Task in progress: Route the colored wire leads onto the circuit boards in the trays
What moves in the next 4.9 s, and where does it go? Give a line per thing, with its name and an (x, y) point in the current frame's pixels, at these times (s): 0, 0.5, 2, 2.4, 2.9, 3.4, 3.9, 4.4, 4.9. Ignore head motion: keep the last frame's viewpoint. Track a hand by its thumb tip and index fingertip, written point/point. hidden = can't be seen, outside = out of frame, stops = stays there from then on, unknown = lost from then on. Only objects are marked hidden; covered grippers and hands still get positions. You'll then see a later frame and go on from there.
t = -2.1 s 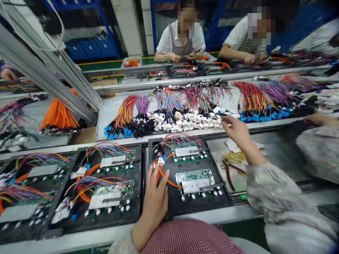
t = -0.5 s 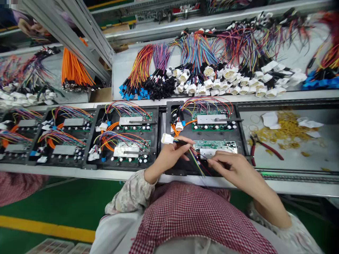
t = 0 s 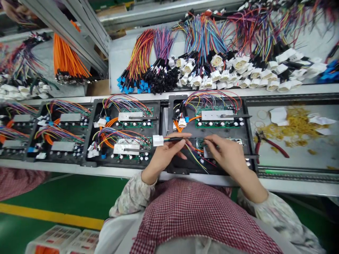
left hand: (185, 141)/(189, 136) (184, 140)/(186, 132) (186, 140)/(188, 134) (184, 140)/(186, 129) (185, 140)/(188, 135) (185, 140)/(187, 135) stops
right hand: (208, 142)/(205, 141) (202, 142)/(200, 142) (203, 144)/(200, 143) (204, 147)/(202, 141) (203, 142)/(201, 142) (202, 142)/(199, 142) (220, 139)/(221, 144) (215, 139)/(211, 138) (209, 140)/(205, 141)

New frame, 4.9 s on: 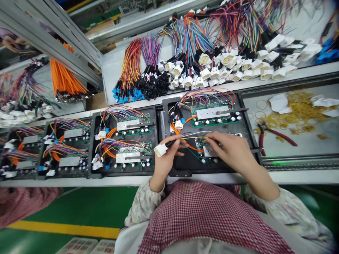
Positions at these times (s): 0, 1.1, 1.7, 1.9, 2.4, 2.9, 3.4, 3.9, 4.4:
wire harness with small white connector: (177, 140) (178, 141) (178, 140) (178, 140) (177, 140) (182, 137) (184, 138) (179, 146) (179, 146)
multicolored wire harness with large white connector: hidden hidden hidden hidden hidden hidden hidden (180, 53) (252, 106)
left hand: (181, 140)/(182, 137) (180, 141)/(181, 138) (180, 141)/(182, 138) (180, 140)/(181, 138) (180, 140)/(181, 138) (174, 150)/(181, 139) (178, 145)/(182, 132) (184, 59)/(180, 61) (249, 110)/(238, 111)
right hand: (206, 140)/(203, 140) (201, 143)/(199, 144) (207, 139)/(205, 138) (204, 141)/(201, 141) (203, 142)/(200, 142) (203, 141)/(200, 140) (208, 140)/(204, 138) (225, 138)/(217, 136) (285, 136)/(309, 113)

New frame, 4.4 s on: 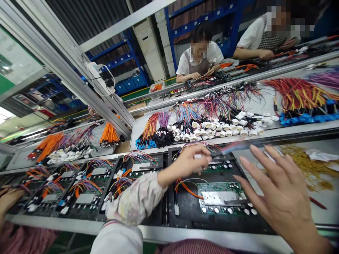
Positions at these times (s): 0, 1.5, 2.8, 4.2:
multicolored wire harness with large white connector: (215, 155) (185, 182) (192, 181) (192, 178)
left hand: (212, 157)/(208, 158) (187, 182)/(191, 181) (192, 177)/(197, 175) (193, 176)/(195, 171)
right hand: (243, 177)/(235, 160) (206, 185)/(206, 186) (222, 183)/(220, 183) (221, 183)/(218, 182)

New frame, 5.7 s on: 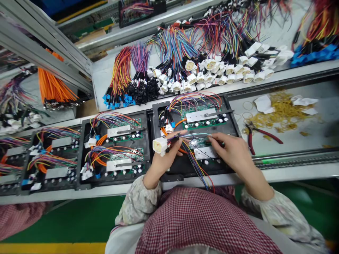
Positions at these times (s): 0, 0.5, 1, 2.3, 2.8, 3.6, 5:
right hand: (210, 140)/(208, 140) (204, 149)/(205, 150) (199, 142)/(197, 141) (230, 135)/(227, 134) (225, 138)/(225, 134) (210, 141)/(208, 139) (217, 138)/(213, 137)

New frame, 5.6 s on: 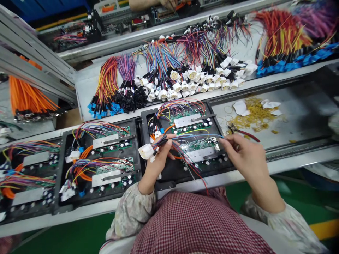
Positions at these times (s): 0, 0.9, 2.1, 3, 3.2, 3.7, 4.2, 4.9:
right hand: (216, 142)/(218, 145) (207, 144)/(205, 145) (210, 139)/(207, 139) (188, 148)/(186, 148) (188, 149)/(186, 149) (189, 156)/(189, 153) (187, 148)/(184, 148) (185, 148)/(183, 149)

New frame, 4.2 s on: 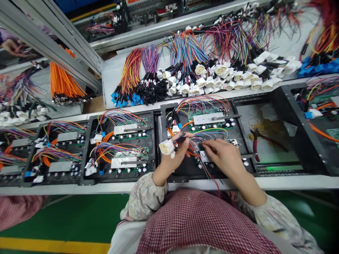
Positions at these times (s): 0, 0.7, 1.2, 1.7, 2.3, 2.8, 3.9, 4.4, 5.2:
right hand: (204, 145)/(201, 145) (203, 145)/(199, 146) (203, 145)/(199, 145) (204, 145)/(200, 145) (202, 144)/(199, 144) (215, 154)/(220, 162) (229, 141)/(226, 140) (222, 146)/(217, 147) (218, 157)/(219, 158)

